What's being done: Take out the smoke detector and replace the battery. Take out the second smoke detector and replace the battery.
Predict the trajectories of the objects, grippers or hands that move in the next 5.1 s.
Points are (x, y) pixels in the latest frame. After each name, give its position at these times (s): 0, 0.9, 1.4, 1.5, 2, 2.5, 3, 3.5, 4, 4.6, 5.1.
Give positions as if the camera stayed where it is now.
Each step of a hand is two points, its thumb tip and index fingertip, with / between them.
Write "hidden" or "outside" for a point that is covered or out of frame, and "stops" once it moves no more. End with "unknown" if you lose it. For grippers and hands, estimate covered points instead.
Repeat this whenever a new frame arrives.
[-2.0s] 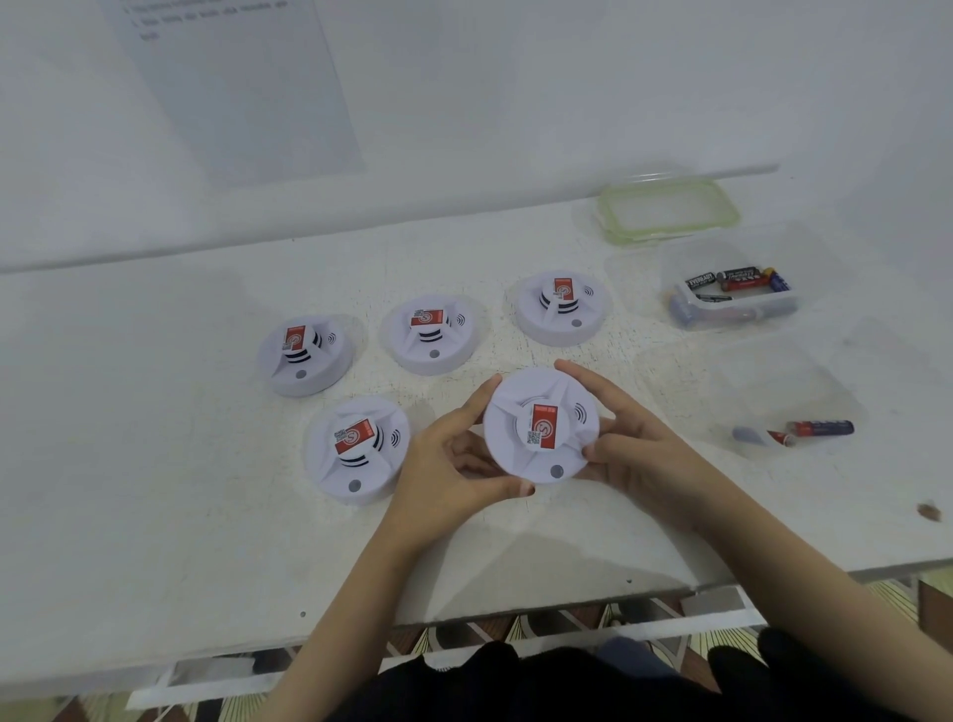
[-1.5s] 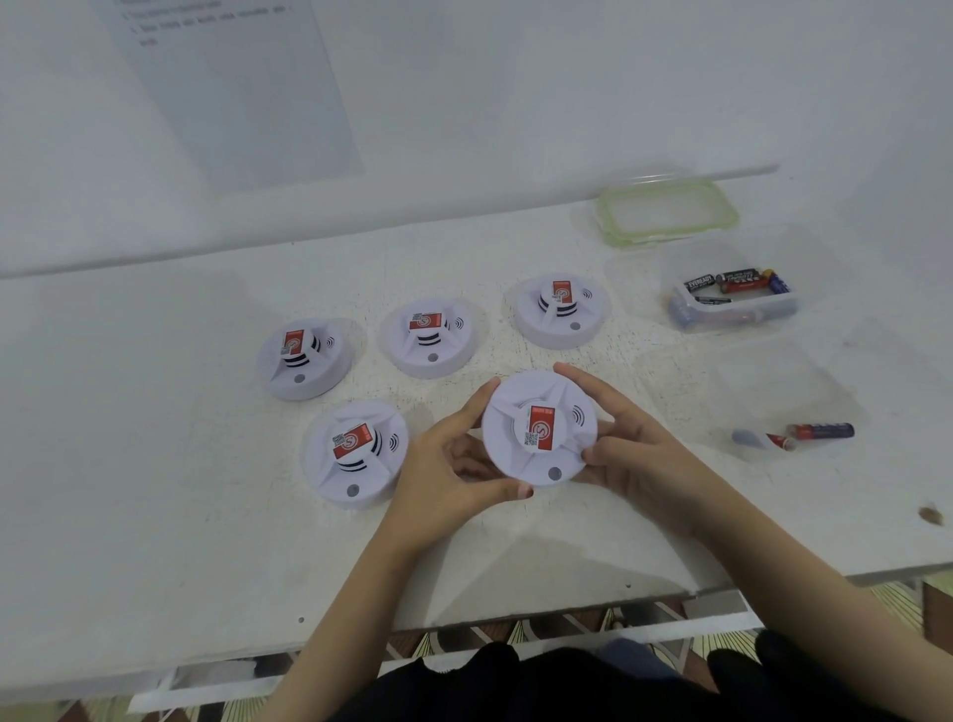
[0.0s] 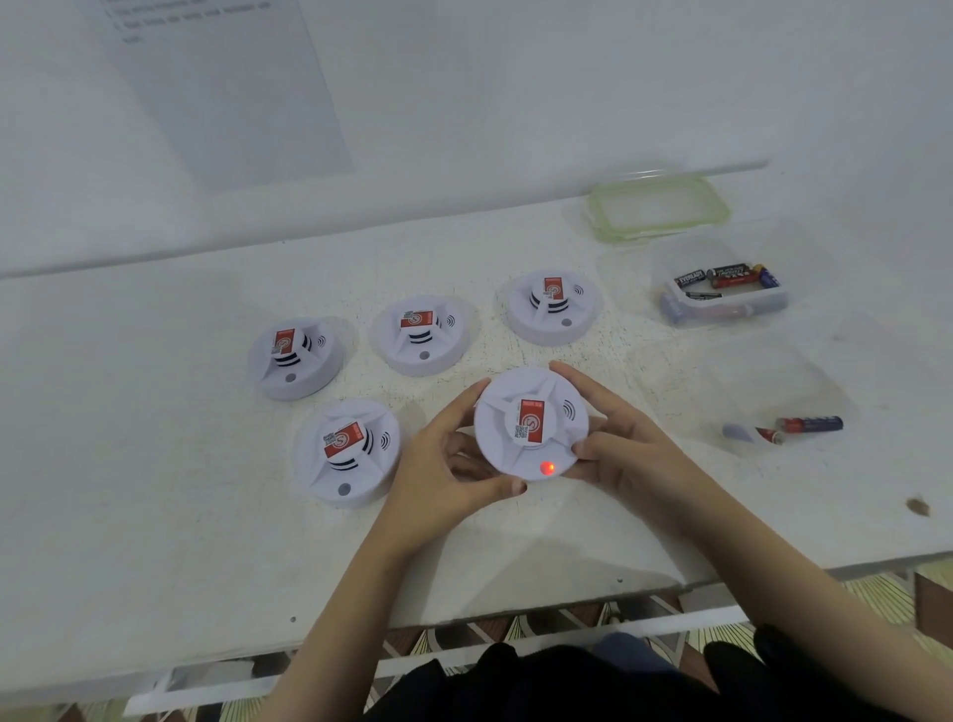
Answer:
white round smoke detector: (532, 421) (567, 407) (563, 414) (565, 414) (563, 415) hidden hidden hidden hidden hidden (572, 398)
white round smoke detector: (347, 451) (347, 451) (347, 451) (347, 451) (382, 422) (514, 382) (547, 401) (552, 408) (548, 412) (514, 429) (419, 470)
white plastic mounting plate: hidden hidden hidden hidden hidden (528, 357) (549, 397) (555, 406) (549, 411) (513, 426) (432, 460)
left hand: (523, 482)/(495, 381) (583, 465)/(545, 376) (508, 458)/(489, 365) (468, 463)/(452, 374) (441, 458)/(407, 353) (540, 398)/(467, 333) (575, 486)/(530, 337) (583, 479)/(547, 339) (562, 481)/(534, 356) (526, 507)/(501, 363) (447, 535)/(425, 401)
right hand: (571, 447)/(545, 372) (612, 425)/(592, 375) (610, 423)/(595, 380) (612, 424)/(595, 381) (608, 424)/(599, 372) (591, 381)/(558, 333) (561, 451)/(560, 336) (569, 466)/(538, 372) (571, 474)/(524, 380) (534, 475)/(492, 375) (455, 493)/(423, 424)

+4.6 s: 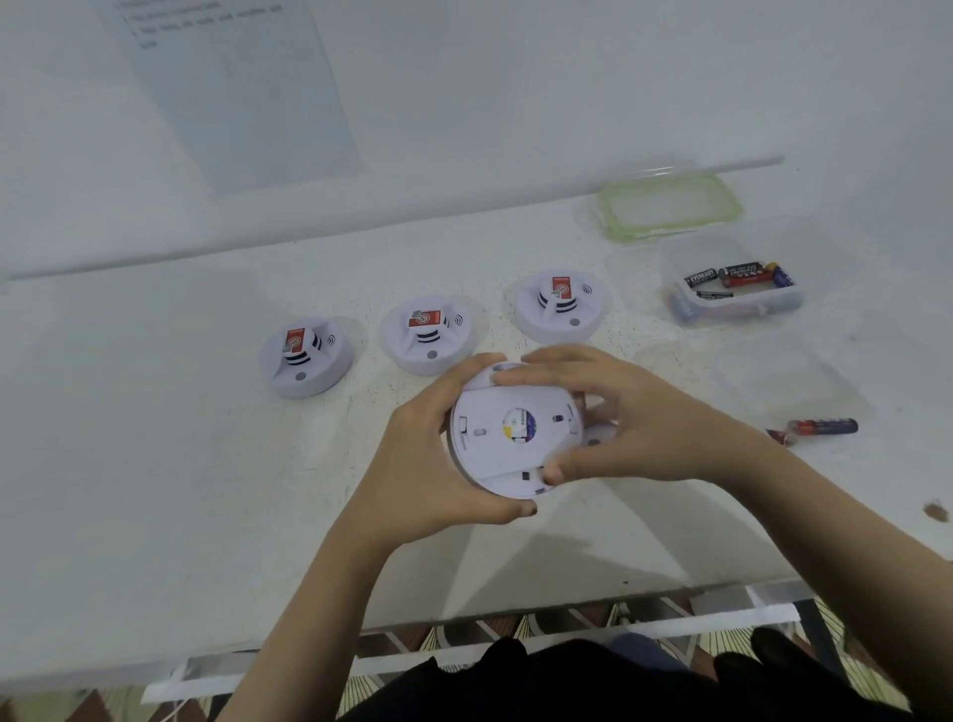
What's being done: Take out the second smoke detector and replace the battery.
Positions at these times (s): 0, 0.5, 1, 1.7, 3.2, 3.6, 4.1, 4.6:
white round smoke detector: (517, 430) (428, 468) (378, 474) (330, 450) (800, 288) (837, 307) (867, 302) (853, 286)
white plastic mounting plate: (518, 426) (439, 459) (404, 452) (459, 482) stops
blue and yellow AA battery: hidden hidden hidden (359, 435) (800, 292) (911, 297) outside outside
blue and yellow AA battery: hidden hidden hidden (353, 439) (753, 308) (789, 319) (807, 309) (799, 293)
left hand: (531, 507)/(506, 364) (452, 534)/(431, 400) (418, 531)/(378, 408) (394, 486)/(330, 396) (766, 383)/(747, 241) (807, 391)/(761, 266) (850, 376)/(755, 272) (831, 363)/(756, 254)
right hand: (539, 476)/(497, 375) (461, 493)/(430, 423) (425, 495)/(390, 419) (468, 494)/(432, 440) (750, 308)/(774, 288) (864, 301)/(894, 285) (923, 337)/(896, 325) (934, 315)/(908, 290)

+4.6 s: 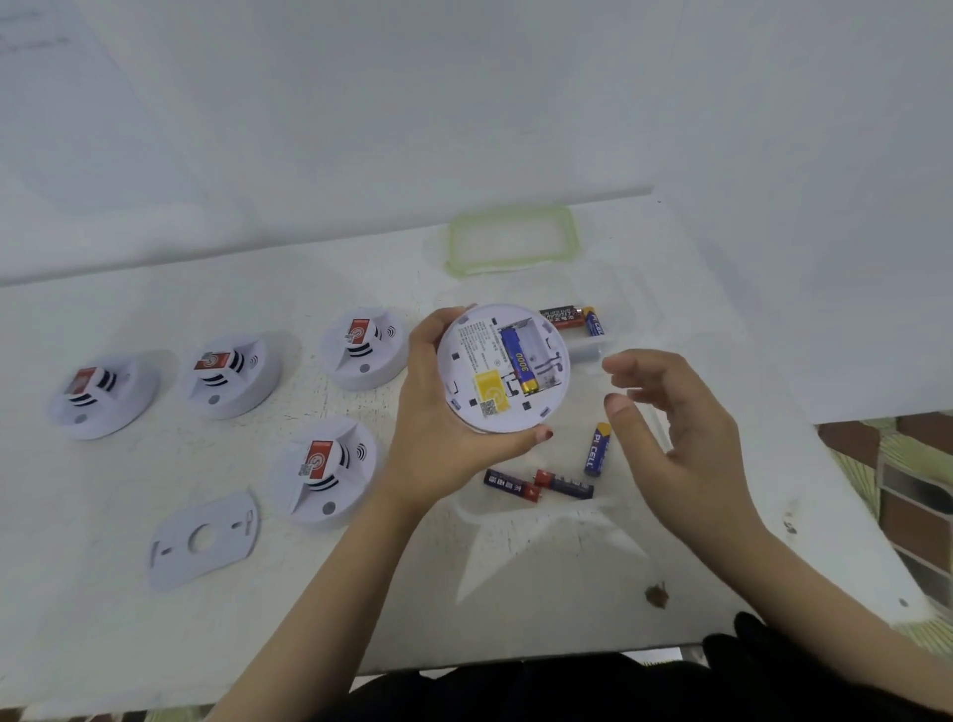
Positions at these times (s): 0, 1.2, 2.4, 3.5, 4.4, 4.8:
white round smoke detector: (503, 369) (529, 380) (523, 395) stops
blue and yellow AA battery: (518, 360) (544, 380) (541, 396) stops
left hand: (549, 436)/(477, 317) (548, 450)/(513, 316) (542, 466)/(517, 330) stops
right hand: (621, 396)/(606, 365) (558, 392)/(541, 359) (547, 424)/(548, 375) stops

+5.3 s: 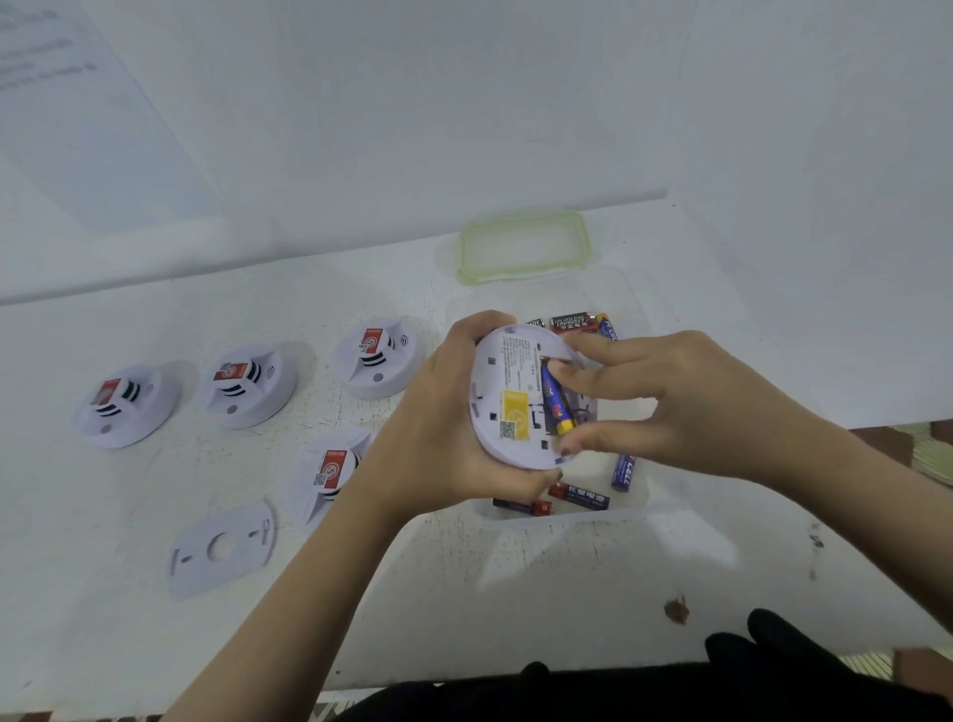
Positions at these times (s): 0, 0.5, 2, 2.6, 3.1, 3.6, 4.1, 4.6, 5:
white round smoke detector: (532, 396) (468, 333) (490, 304) (489, 305) (519, 303) (501, 274) (464, 285) (438, 270) (433, 275)
blue and yellow AA battery: (555, 397) (590, 459) stops
blue and yellow AA battery: (605, 326) (605, 326) hidden (588, 315) (547, 288) (537, 270) (491, 269) (465, 254) (459, 260)
left hand: (551, 467)/(516, 329) (511, 393)/(433, 271) (524, 356)/(463, 259) (523, 355)/(463, 259) (550, 360)/(495, 240) (540, 314)/(473, 224) (502, 329)/(435, 246) (481, 313)/(403, 230) (474, 320)/(403, 235)
right hand: (563, 437)/(549, 382) (588, 431)/(575, 426) (615, 306)/(604, 314) (581, 301)/(572, 289) (541, 271)/(534, 254) (547, 248)/(523, 247) (571, 288)/(548, 274) (501, 330)/(494, 314) (497, 351)/(485, 334)

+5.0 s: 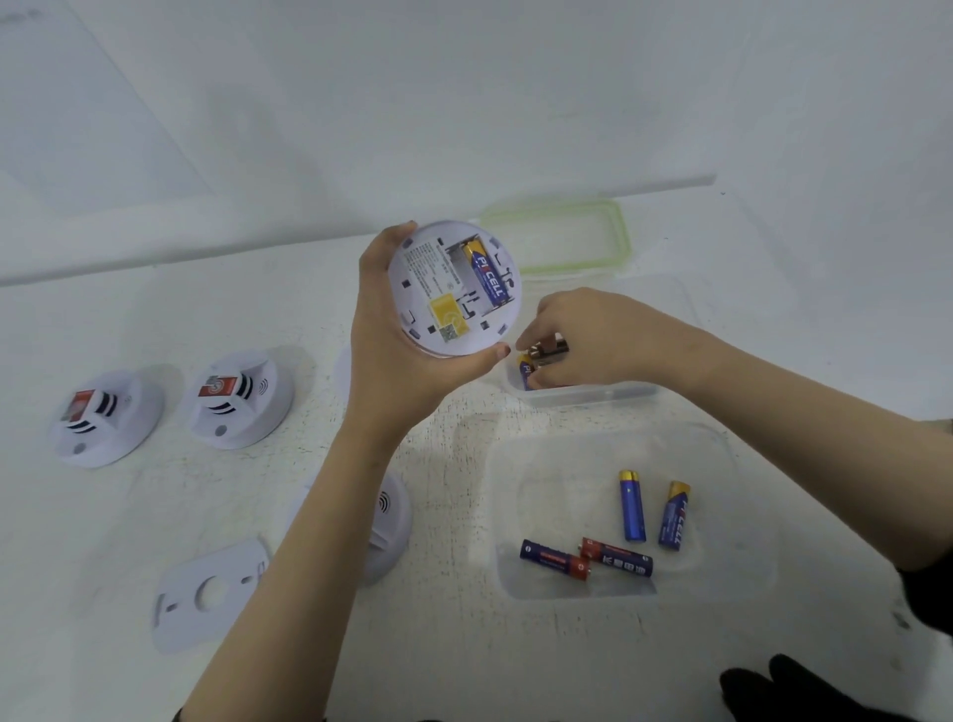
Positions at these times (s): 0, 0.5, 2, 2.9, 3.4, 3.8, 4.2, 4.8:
white round smoke detector: (454, 289) (456, 293) (414, 445) outside (6, 614) (11, 613) (33, 606) (6, 619)
white plastic mounting plate: (211, 594) (211, 594) (211, 594) (203, 600) (174, 596) (79, 603) (70, 596) (50, 596)
blue and yellow AA battery: (485, 271) (487, 279) (458, 420) (26, 574) (49, 591) hidden hidden hidden
blue and yellow AA battery: (529, 372) (541, 332) (422, 450) outside outside hidden hidden hidden
left hand: (502, 343)/(418, 239) (507, 345)/(419, 243) (476, 531)/(380, 348) (32, 672)/outside (47, 679)/outside (39, 683)/(5, 547) (42, 686)/(33, 536) (23, 694)/(6, 540)
right hand: (524, 372)/(510, 349) (537, 322)/(536, 307) (448, 472)/(428, 331) (167, 640)/(172, 531) (98, 666)/(147, 566) (24, 670)/(47, 567) (10, 664)/(27, 565) (8, 653)/outside

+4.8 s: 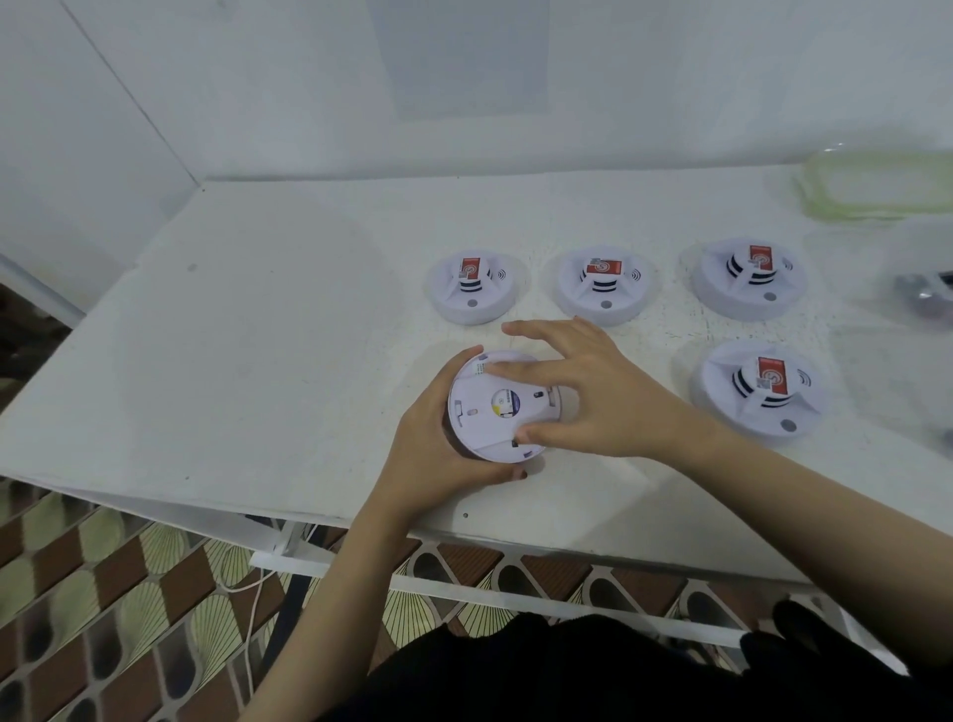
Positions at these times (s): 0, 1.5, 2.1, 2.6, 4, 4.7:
white round smoke detector: (503, 406) (507, 403) (536, 375) (550, 379) stops
left hand: (535, 462)/(488, 348) (538, 451)/(494, 355) (574, 439)/(504, 320) (549, 434)/(505, 345) (538, 439)/(513, 348) (537, 442)/(513, 350)
right hand: (513, 430)/(484, 365) (502, 428)/(516, 368) (528, 358)/(533, 322) (576, 365)/(560, 323) (563, 434)/(572, 341) (555, 436)/(573, 342)

